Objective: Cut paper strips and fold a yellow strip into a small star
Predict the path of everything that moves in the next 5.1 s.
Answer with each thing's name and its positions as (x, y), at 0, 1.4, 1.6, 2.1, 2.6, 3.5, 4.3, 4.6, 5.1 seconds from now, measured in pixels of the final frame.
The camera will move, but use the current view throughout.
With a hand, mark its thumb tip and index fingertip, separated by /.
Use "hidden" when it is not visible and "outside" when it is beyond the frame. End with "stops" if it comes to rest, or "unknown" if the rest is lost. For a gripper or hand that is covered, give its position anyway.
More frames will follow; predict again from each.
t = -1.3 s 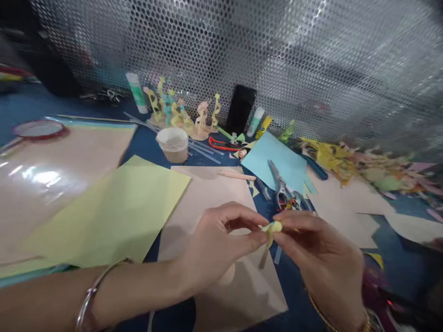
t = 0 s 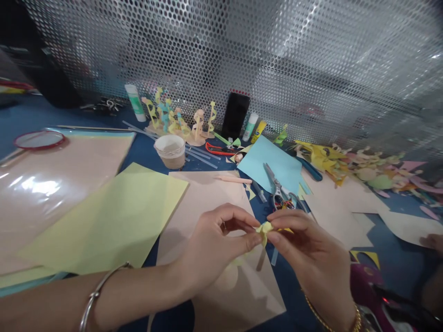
yellow paper spiral ornament with blue stem and round base: (263, 234) (257, 223) (259, 220) (259, 221) (257, 219) (259, 219) (266, 230) stops
left hand: (264, 237)/(259, 230) (258, 232)/(274, 218) (267, 234)/(273, 224) (260, 231)/(258, 207) (265, 233)/(266, 214) (260, 230)/(258, 213) (265, 241)/(265, 219) stops
right hand: (271, 232)/(272, 230) (251, 249)/(246, 250) (253, 248)/(244, 246) (251, 249)/(250, 244) (249, 254)/(253, 251) (247, 251)/(249, 248) (279, 223)/(273, 215) (280, 222)/(274, 206) (287, 220)/(278, 209)

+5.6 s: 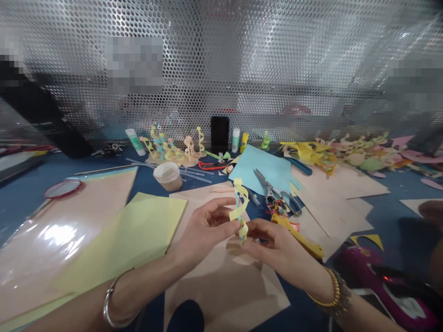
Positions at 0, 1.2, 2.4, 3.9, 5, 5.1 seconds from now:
left hand: (242, 221)/(238, 203) (255, 243)/(252, 212) (246, 237)/(244, 210) (234, 222)/(238, 210) (245, 233)/(240, 206) (244, 233)/(240, 207)
right hand: (241, 243)/(239, 236) (240, 249)/(239, 247) (242, 247)/(242, 247) (245, 246)/(242, 243) (241, 246)/(242, 246) (241, 246)/(244, 247)

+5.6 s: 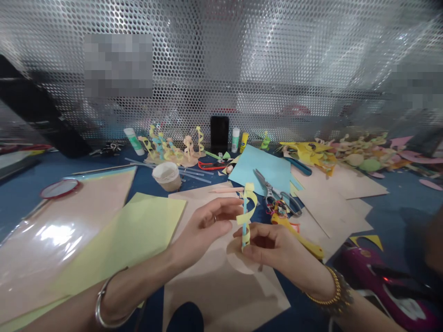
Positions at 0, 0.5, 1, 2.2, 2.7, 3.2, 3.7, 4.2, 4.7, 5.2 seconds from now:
yellow paper spiral ornament with blue stem and round base: (246, 221) (243, 224) (240, 229) (240, 230) (246, 223) (254, 223) (259, 218) (256, 212) (256, 208) (248, 201)
left hand: (231, 225)/(242, 205) (241, 221)/(246, 196) (241, 215)/(249, 210) (240, 216)/(245, 196) (245, 241)/(256, 216) (250, 250)/(258, 236) (251, 236)/(250, 220) (247, 229)/(243, 207) (248, 227)/(245, 211) (243, 221)/(242, 211)
right hand: (240, 251)/(238, 248) (238, 256)/(240, 255) (238, 261)/(236, 258) (237, 266)/(235, 261) (243, 259)/(240, 255) (241, 260)/(237, 243) (248, 240)/(249, 234) (249, 234)/(249, 212) (251, 225)/(254, 219) (256, 217)/(250, 211)

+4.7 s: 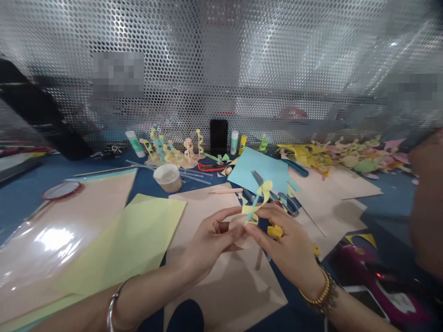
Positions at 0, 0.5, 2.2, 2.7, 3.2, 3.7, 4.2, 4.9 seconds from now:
yellow paper spiral ornament with blue stem and round base: (254, 207) (246, 200) (228, 215) (224, 216) (224, 214) (234, 213) (217, 218) (225, 211)
left hand: (246, 225)/(244, 211) (241, 219)/(240, 210) (223, 229)/(222, 223) (221, 228)/(218, 223) (223, 230)/(218, 219) (222, 228)/(222, 227) unknown
right hand: (249, 223)/(252, 218) (254, 215)/(248, 210) (220, 227)/(224, 224) (226, 231)/(224, 223) (242, 233)/(237, 219) (242, 231)/(238, 223) (222, 226)/(221, 220) (220, 225)/(219, 213)

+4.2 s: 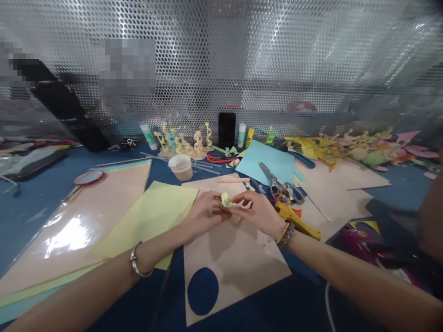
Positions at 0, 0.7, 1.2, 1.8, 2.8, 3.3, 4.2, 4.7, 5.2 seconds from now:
yellow paper spiral ornament with blue stem and round base: (227, 202) (234, 196) (234, 195) (239, 196) hidden (207, 138) (208, 139) (209, 136) hidden
right hand: (232, 209)/(231, 204) (230, 207)/(229, 197) (230, 206)/(234, 202) (236, 206)/(235, 195) (274, 247)/(269, 232) (277, 251)/(271, 235) (279, 253)/(271, 236) (279, 250)/(269, 233) (277, 248)/(270, 234)

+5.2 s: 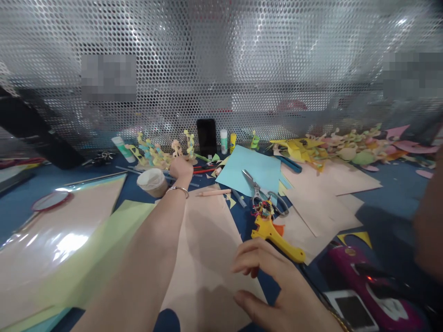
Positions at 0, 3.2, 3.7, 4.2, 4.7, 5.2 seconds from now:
yellow paper sheet: (104, 247) hidden (142, 289) (202, 283) (200, 282) (204, 271)
right hand: (243, 291)/(231, 276) (247, 262)/(241, 252) (250, 259)/(244, 238) (262, 264)/(235, 261) (259, 269)/(232, 255) (254, 272)/(235, 267)

